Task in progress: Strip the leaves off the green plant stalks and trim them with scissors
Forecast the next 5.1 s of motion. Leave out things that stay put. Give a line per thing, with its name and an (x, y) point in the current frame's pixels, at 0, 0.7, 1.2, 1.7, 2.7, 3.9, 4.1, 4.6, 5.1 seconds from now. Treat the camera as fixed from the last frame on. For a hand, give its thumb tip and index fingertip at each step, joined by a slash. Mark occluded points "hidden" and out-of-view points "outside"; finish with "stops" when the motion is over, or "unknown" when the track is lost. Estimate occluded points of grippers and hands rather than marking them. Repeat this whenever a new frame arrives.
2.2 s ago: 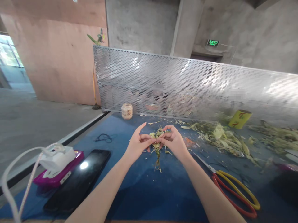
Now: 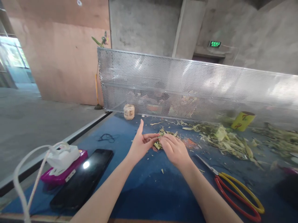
left hand: (160, 138)/(141, 121) (157, 137)/(148, 125) (152, 136)/(145, 129) (151, 136)/(147, 132) (158, 141)/(153, 136) (159, 140)/(152, 138) (158, 139)/(152, 137) (159, 140)/(152, 138) (156, 138)/(149, 136)
right hand: (164, 143)/(159, 143) (160, 144)/(158, 147) (162, 144)/(160, 148) (161, 140)/(164, 139) (161, 137)/(162, 137) unknown

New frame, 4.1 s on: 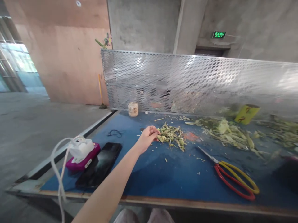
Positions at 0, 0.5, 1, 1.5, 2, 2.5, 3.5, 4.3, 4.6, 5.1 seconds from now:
leafy green plant stalk: (162, 138) (162, 138) (161, 137) (159, 136) (160, 138) (162, 137) (160, 136) (160, 138) (167, 145) (168, 147)
left hand: (161, 132)/(155, 130) (161, 132)/(155, 131) (159, 130)/(153, 129) (160, 131)/(154, 130) (163, 134)/(157, 133) (162, 133)/(156, 132) (161, 134)/(156, 132) (159, 134)/(154, 131) (162, 139)/(160, 136) (164, 141)/(161, 138)

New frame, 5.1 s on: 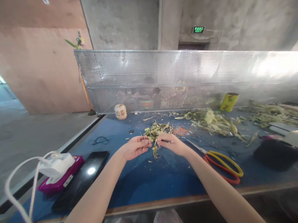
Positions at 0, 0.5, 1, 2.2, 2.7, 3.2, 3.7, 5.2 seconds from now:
left hand: (151, 141)/(148, 139) (153, 143)/(149, 141) (151, 138)/(145, 138) (150, 138)/(148, 139) (152, 140)/(150, 129) (153, 142)/(152, 129) (153, 142)/(157, 132) (155, 136)/(148, 126)
right hand: (157, 142)/(160, 148) (158, 143)/(160, 148) (155, 141)/(154, 145) (155, 143)/(152, 146) (155, 141)/(155, 147) (154, 139)/(156, 147) (155, 139)/(155, 145) (160, 137)/(154, 132)

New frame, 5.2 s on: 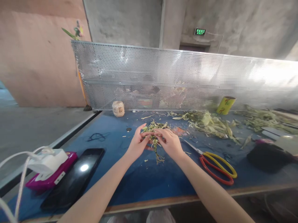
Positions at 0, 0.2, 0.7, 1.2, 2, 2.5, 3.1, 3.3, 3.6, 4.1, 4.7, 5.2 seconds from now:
left hand: (154, 135)/(147, 125) (155, 136)/(146, 125) (154, 137)/(145, 124) (154, 138)/(146, 126) (153, 138)/(144, 123) (153, 138)/(145, 123) (150, 140)/(145, 130) (148, 140)/(145, 131) (148, 142)/(148, 129) (150, 140)/(151, 134) (150, 134)/(148, 132) (153, 143)/(152, 128)
right hand: (158, 136)/(153, 131) (158, 136)/(153, 129) (157, 137)/(154, 129) (157, 139)/(151, 132) (158, 139)/(152, 130) (157, 138)/(154, 128) (156, 140)/(153, 133) (154, 143)/(150, 134) (155, 140)/(152, 131) stops

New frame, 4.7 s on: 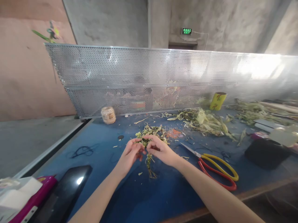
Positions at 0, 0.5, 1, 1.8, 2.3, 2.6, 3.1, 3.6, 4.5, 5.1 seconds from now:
left hand: (142, 144)/(140, 141) (146, 153)/(144, 136) (146, 147)/(136, 134) (147, 149)/(142, 137) (147, 148)/(140, 138) (145, 149)/(142, 137) (144, 150)/(144, 137) (144, 149)/(144, 136) (145, 149)/(138, 130) (147, 151)/(144, 132)
right hand: (149, 150)/(143, 139) (150, 149)/(145, 137) (150, 149)/(146, 137) (150, 151)/(143, 139) (150, 145)/(149, 133) (150, 147)/(149, 137) (149, 149)/(147, 140) (149, 152)/(143, 138) (149, 149)/(145, 139) (150, 148)/(146, 141)

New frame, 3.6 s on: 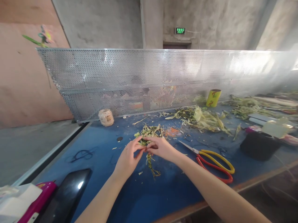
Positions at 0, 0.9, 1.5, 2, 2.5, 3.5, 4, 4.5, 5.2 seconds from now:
leafy green plant stalk: (149, 158) (149, 158) (149, 156) (150, 156) (149, 153) (146, 149) (147, 149) (148, 150) (148, 146)
left hand: (143, 149)/(142, 137) (144, 149)/(136, 131) (146, 151)/(142, 133) (147, 153)/(138, 131) (148, 153)/(136, 130) (146, 147)/(134, 131) (145, 146)/(132, 130) (146, 147)/(133, 132) (142, 147)/(137, 139)
right hand: (148, 151)/(142, 139) (148, 148)/(143, 139) (148, 148)/(145, 141) (149, 149)/(147, 137) (152, 145)/(147, 130) (150, 145)/(145, 131) (150, 146)/(145, 131) (150, 143)/(152, 124) (155, 146)/(150, 126)

